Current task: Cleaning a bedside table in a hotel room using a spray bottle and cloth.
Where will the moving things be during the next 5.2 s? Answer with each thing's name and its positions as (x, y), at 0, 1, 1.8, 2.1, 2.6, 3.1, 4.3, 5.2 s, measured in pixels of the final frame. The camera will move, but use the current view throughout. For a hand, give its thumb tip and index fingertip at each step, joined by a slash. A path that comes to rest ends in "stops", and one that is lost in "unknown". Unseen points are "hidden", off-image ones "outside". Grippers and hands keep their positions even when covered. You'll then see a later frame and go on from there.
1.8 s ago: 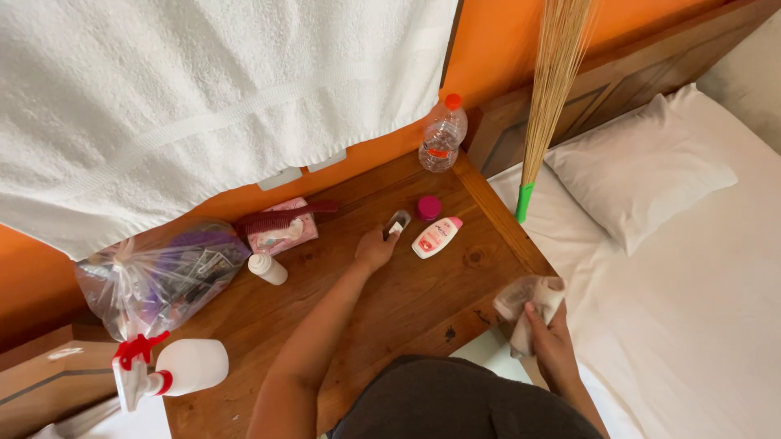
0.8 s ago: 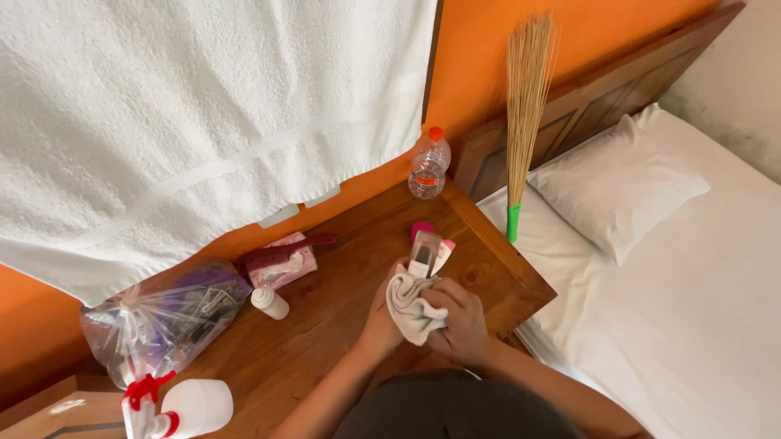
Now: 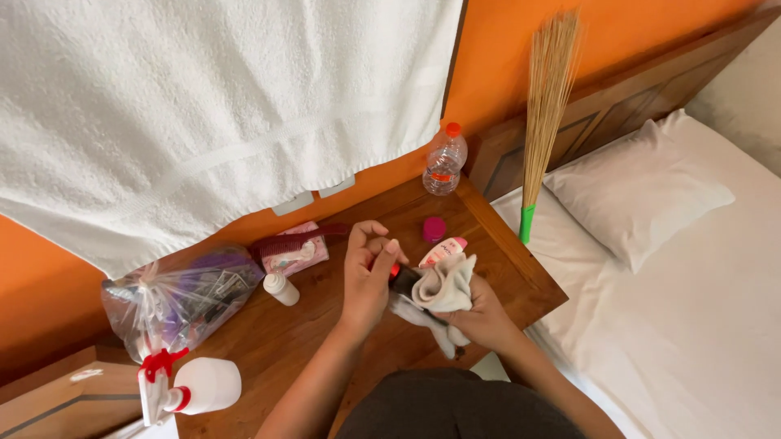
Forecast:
dark glass bottle with red cap: (406, 280) (384, 264) (408, 242) (405, 273) (423, 299) (439, 297) (432, 256) (426, 307)
off-white cleaning cloth: (442, 293) (405, 315) (420, 278) (439, 298) (440, 265) (470, 275) (444, 281) (478, 264)
left hand: (403, 249)/(394, 241) (356, 262)/(389, 246) (406, 266)/(417, 247) (390, 261)/(414, 258) (442, 305)/(434, 293) (454, 309)/(443, 284) (430, 282)/(435, 266) (405, 273)/(449, 292)
right hand: (434, 312)/(430, 279) (397, 311)/(401, 263) (417, 300)/(416, 264) (452, 299)/(445, 278) (445, 268)/(436, 262) (468, 249)/(448, 256) (439, 303)/(431, 293) (490, 260)/(473, 247)

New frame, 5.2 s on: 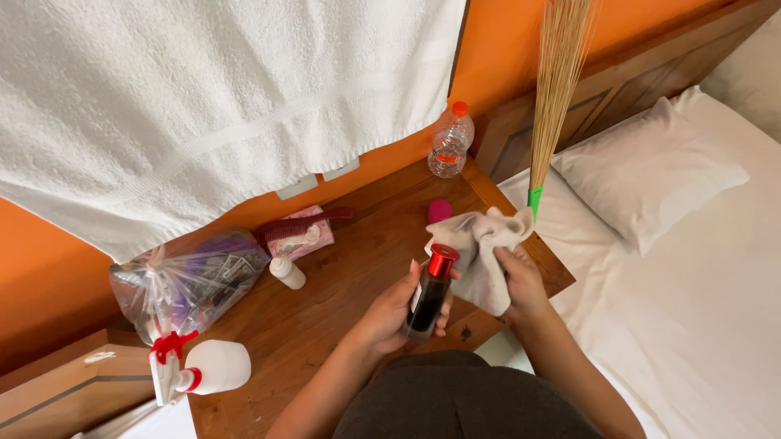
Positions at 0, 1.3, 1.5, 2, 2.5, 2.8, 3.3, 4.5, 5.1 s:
dark glass bottle with red cap: (431, 294) (420, 281) (402, 256) (383, 261) (409, 238) (413, 272) (381, 250) (392, 274) (363, 244)
off-white cleaning cloth: (483, 250) (466, 256) (436, 277) (469, 274) (438, 269) (450, 259) (411, 297) (441, 241) (429, 282)
left hand: (410, 259)/(454, 279) (413, 264)/(429, 252) (391, 251)/(412, 236) (352, 238)/(395, 236) (410, 263)/(413, 250) (407, 263)/(412, 253) (368, 246)/(384, 238) (373, 261)/(388, 246) (335, 233)/(352, 216)
right hand: (495, 246)/(479, 233) (467, 268)/(456, 255) (435, 304)/(429, 279) (473, 280)/(463, 264) (426, 292)/(434, 243) (430, 273)/(432, 250) (408, 317)/(403, 282) (434, 253)/(425, 241) (436, 278)/(424, 271)

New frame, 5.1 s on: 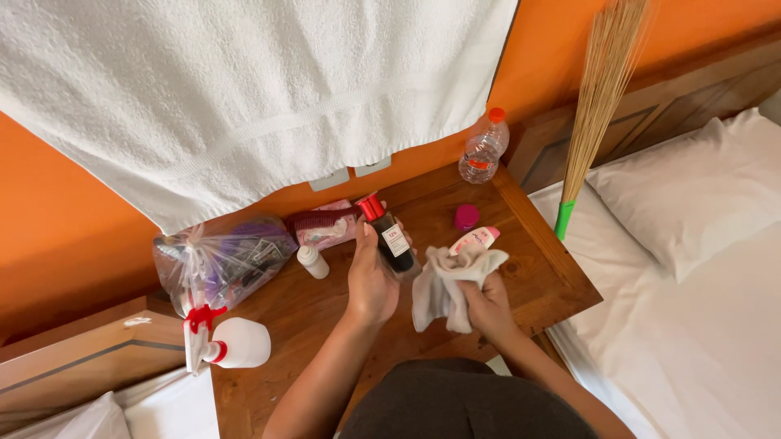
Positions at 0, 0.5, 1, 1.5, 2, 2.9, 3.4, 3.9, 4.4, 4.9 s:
dark glass bottle with red cap: (390, 239) (421, 230) (435, 259) (443, 262) (437, 254) (424, 240) (401, 233) (411, 241) (411, 225) (361, 281)
off-white cleaning cloth: (451, 283) (457, 273) (489, 240) (479, 253) (489, 272) (456, 307) (461, 295) (439, 310) (441, 275) (495, 283)
left hand: (365, 225)/(382, 211) (418, 240)/(422, 218) (417, 246)/(426, 224) (438, 260)/(447, 233) (424, 245)/(436, 226) (417, 242)/(421, 216) (377, 219)/(397, 205) (398, 226)/(420, 230) (399, 234)/(427, 228) (339, 257)/(361, 261)
right hand: (459, 280)/(448, 271) (442, 286)/(440, 273) (480, 246)/(474, 227) (460, 255)/(458, 239) (474, 268)/(477, 245) (441, 314)/(451, 277) (458, 303)/(455, 276) (421, 304)/(429, 276) (433, 288)/(433, 253) (497, 285)/(489, 276)

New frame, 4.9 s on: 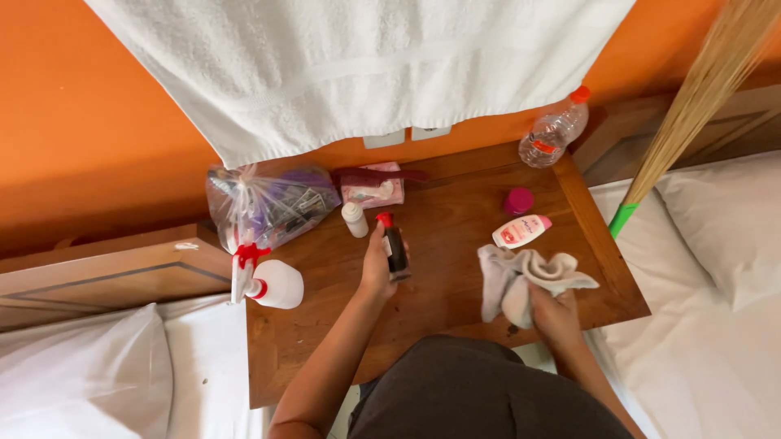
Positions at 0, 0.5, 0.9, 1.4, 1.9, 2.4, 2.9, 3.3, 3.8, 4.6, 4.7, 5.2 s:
dark glass bottle with red cap: (394, 248) (322, 230) (329, 227) (334, 223) stops
off-white cleaning cloth: (527, 278) (569, 275) (565, 280) (556, 282) (571, 286) (586, 300) (524, 282) (528, 275) (539, 274) (557, 299) (551, 295) (553, 272)
white lotion bottle with pink cap: (521, 230) (521, 230) (521, 230) (521, 230) (521, 230) (521, 230) (521, 230) (521, 230) (521, 230) (510, 222) (512, 223) (498, 228)
left hand: (375, 221)/(395, 229) (332, 230)/(321, 219) (338, 225)/(331, 213) (342, 223)/(340, 214) (358, 235)/(322, 224) (540, 288)/(539, 275) (510, 238)/(555, 260) (507, 245)/(532, 258) (550, 265)/(556, 257) (502, 234)/(496, 212) (507, 239)/(501, 208) (492, 244)/(487, 214)
right hand: (528, 280)/(522, 270) (573, 272)/(572, 259) (570, 275)/(569, 263) (558, 273)/(556, 263) (579, 281)/(578, 269) (621, 302)/(597, 286) (529, 283)/(528, 281) (551, 266)/(553, 252) (561, 272)/(547, 253) (579, 293)/(560, 285) (570, 288)/(557, 282) (543, 285)/(559, 253)

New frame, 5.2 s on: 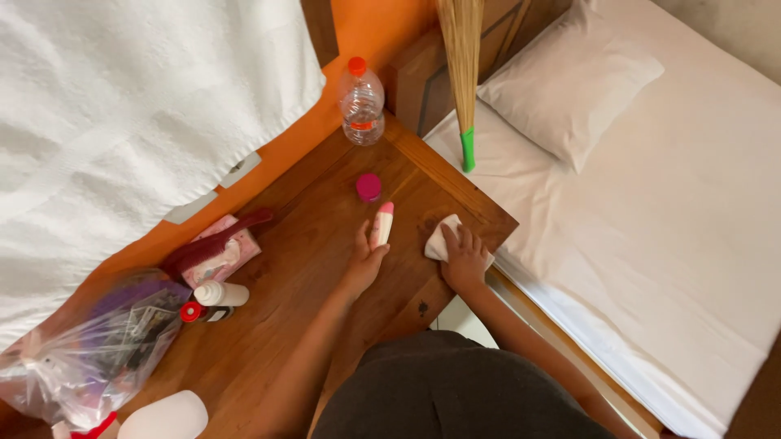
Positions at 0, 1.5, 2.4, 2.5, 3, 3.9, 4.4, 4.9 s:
off-white cleaning cloth: (449, 241) (390, 207) (339, 257) (348, 245) (338, 275) (350, 288) (359, 292) (365, 299)
white lotion bottle with pink cap: (382, 227) (371, 288) (355, 316) (356, 313) (323, 274) (274, 266) (313, 277) (332, 315)
left hand: (385, 245)/(367, 218) (333, 290)/(369, 282) (356, 331)/(367, 277) (358, 338)/(371, 284) (306, 286)/(336, 262) (252, 274)/(273, 260) (296, 283)/(317, 268) (329, 307)/(332, 292)
right hand: (448, 256)/(445, 223) (387, 211)/(382, 193) (344, 261)/(330, 244) (355, 242)/(340, 228) (348, 302)/(346, 263) (354, 314)/(356, 278) (363, 302)/(361, 281) (357, 311)/(355, 281)

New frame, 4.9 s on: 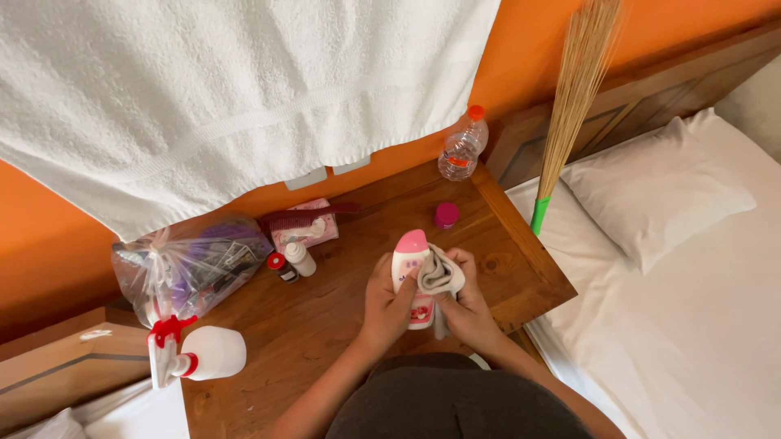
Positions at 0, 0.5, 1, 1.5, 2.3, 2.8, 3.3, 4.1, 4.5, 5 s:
off-white cleaning cloth: (441, 277) (462, 259) (448, 253) (450, 238) (454, 241) (445, 247) (437, 282) (488, 276) (487, 280) (481, 280)
white lotion bottle with pink cap: (412, 279) (429, 293) (419, 284) (430, 288) (447, 307) (421, 274) (379, 270) (256, 283) (255, 276) (255, 277)
left hand: (416, 268)/(419, 259) (437, 288)/(432, 277) (422, 273)/(423, 262) (425, 274)/(417, 260) (451, 298)/(440, 264) (422, 275)/(408, 243) (374, 270)/(360, 247) (255, 290)/(244, 277) (253, 281)/(247, 266) (253, 286)/(244, 266)
right hand: (432, 285)/(436, 259) (452, 265)/(450, 240) (434, 271)/(441, 238) (441, 257)/(446, 230) (450, 247)/(457, 230) (456, 252)/(449, 230) (446, 278)/(440, 256) (497, 268)/(495, 246) (496, 272)/(494, 251) (490, 273)/(488, 252)

